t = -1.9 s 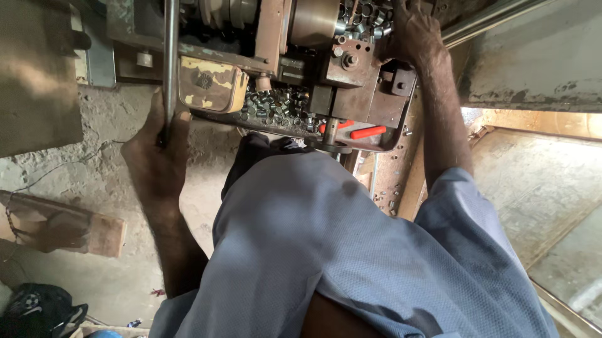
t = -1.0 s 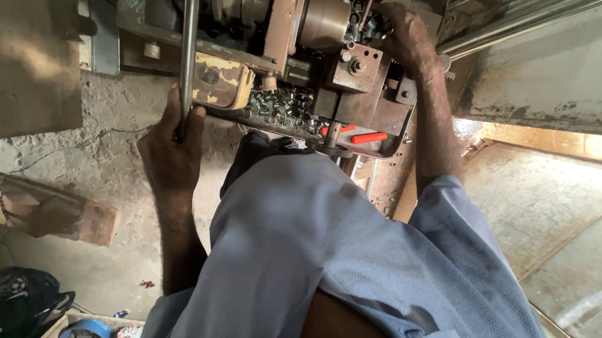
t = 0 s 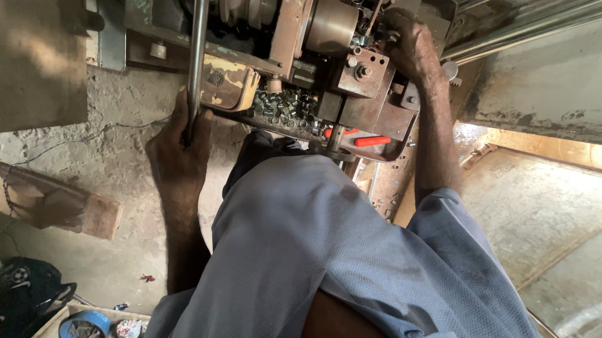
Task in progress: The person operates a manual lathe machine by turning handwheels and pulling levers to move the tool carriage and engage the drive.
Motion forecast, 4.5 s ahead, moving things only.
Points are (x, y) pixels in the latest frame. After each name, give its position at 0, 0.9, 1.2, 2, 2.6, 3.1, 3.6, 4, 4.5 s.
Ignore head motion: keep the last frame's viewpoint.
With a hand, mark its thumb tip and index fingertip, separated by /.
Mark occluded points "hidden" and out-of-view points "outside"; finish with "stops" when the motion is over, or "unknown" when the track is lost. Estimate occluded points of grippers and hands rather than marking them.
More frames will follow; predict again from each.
long steel lever with knob end: (197, 61) (195, 62) (197, 61) (196, 62) (193, 66) (192, 69) (188, 74) (182, 80) (208, 83)
left hand: (206, 112)/(181, 87) (202, 116)/(179, 90) (205, 118)/(181, 92) (204, 120)/(180, 92) (203, 121)/(176, 92) (204, 122)/(177, 93) (199, 124)/(174, 96) (196, 128)/(169, 102) (221, 138)/(199, 115)
right hand: (380, 42)/(383, 18) (396, 41)/(403, 19) (376, 39)/(377, 14) (383, 18)/(377, 9) (386, 15)/(384, 12) unknown

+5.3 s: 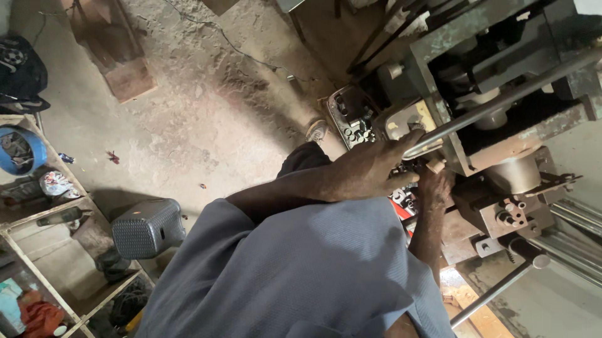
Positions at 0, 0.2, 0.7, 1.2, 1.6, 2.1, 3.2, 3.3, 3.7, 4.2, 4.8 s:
long steel lever with knob end: (503, 101) (502, 98) (510, 103) (506, 107) (511, 114) (511, 123) (514, 139) (499, 135) (506, 156) (498, 156) (496, 153)
left hand: (412, 181)/(416, 123) (411, 183)/(416, 122) (406, 174)/(423, 127) (405, 177)/(421, 131) (409, 185)/(429, 137) (413, 191)/(431, 143) (408, 226)/(437, 173) (411, 220)/(425, 172) (407, 245)/(436, 197) (412, 239)/(437, 197) (416, 240)/(435, 190)
right hand: (422, 159)/(430, 147) (418, 165)/(426, 151) (444, 156)/(453, 144) (449, 154)/(457, 146) (439, 182)/(445, 171) (435, 184)/(454, 174) (419, 250)/(412, 249) (414, 252)/(409, 251) (409, 235)/(406, 234) (394, 218)/(394, 217) (381, 199)/(386, 197)

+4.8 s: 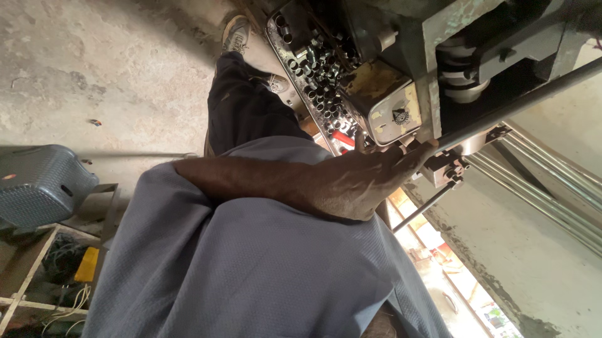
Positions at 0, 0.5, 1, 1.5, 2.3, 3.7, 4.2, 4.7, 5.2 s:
long steel lever with knob end: (522, 103) (558, 117) (511, 148) (504, 90) (522, 51) hidden hidden hidden (448, 17)
slim steel feed lever with round hub: (423, 207) (423, 207) (423, 207) (423, 207) (434, 213) (433, 194) (448, 195) (465, 196) (422, 213)
lathe carriage with tool post: (442, 170) (442, 170) (442, 170) (442, 170) (442, 170) (449, 134) (452, 142) (455, 149) (438, 146)
steel handwheel: hidden hidden hidden (421, 187) (409, 198) stops
left hand: (388, 193)/(428, 148) (386, 199)/(451, 152) (415, 182)/(506, 161) (414, 139)/(454, 122) (423, 114)/(413, 94) unknown
right hand: (349, 115)/(355, 110) (369, 118)/(376, 114) (395, 121)/(402, 126) (391, 129)/(398, 127) (471, 251)/(475, 258) (455, 179)/(446, 195) unknown

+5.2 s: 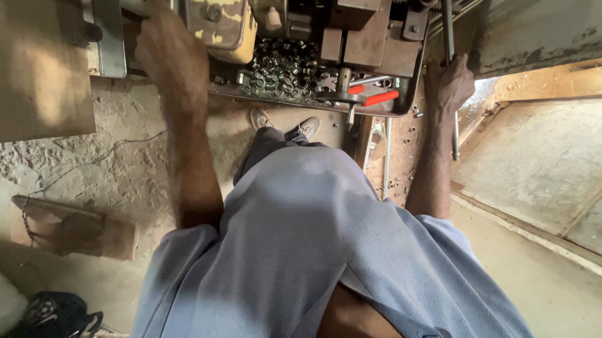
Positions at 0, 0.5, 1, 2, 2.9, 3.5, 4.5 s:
long steel lever with knob end: (174, 5) outside outside (150, 29) (152, 50) (153, 37) (157, 34)
slim steel feed lever with round hub: (452, 75) (441, 102) stops
short steel tube: (369, 81) hidden hidden hidden (267, 109) hidden hidden
lathe carriage with tool post: (365, 36) (356, 60) stops
left hand: (174, 23)/(162, 8) (160, 40)/(146, 33) (175, 61)/(164, 58) (169, 74)/(154, 66) (168, 63)/(151, 43) (171, 61)/(149, 49) (174, 62)/(157, 46)
right hand: (438, 61)/(453, 66) (398, 98)/(396, 98) (350, 110)/(348, 113) (358, 97)/(355, 102) (272, 138)/(280, 136) (278, 83)/(283, 88) (290, 86)/(290, 79)

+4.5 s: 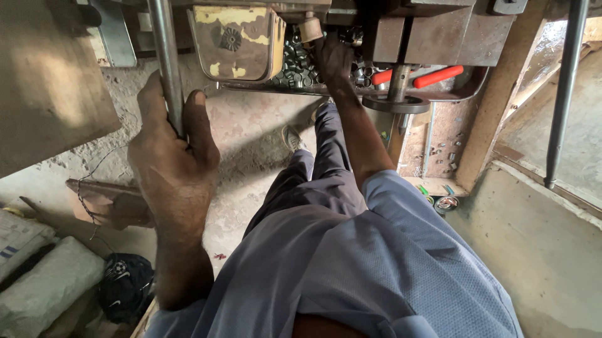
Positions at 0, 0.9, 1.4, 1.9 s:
long steel lever with knob end: (167, 61) (184, 74) (182, 86) (171, 107)
short steel tube: hidden (350, 60) (350, 124) (346, 140)
left hand: (196, 98)/(171, 79) (198, 88)/(182, 68) (196, 71)/(182, 63) (331, 181)/(294, 113)
right hand: (331, 42)/(331, 35) (344, 78)/(347, 100) (349, 148)/(353, 170) (348, 173)/(358, 179)

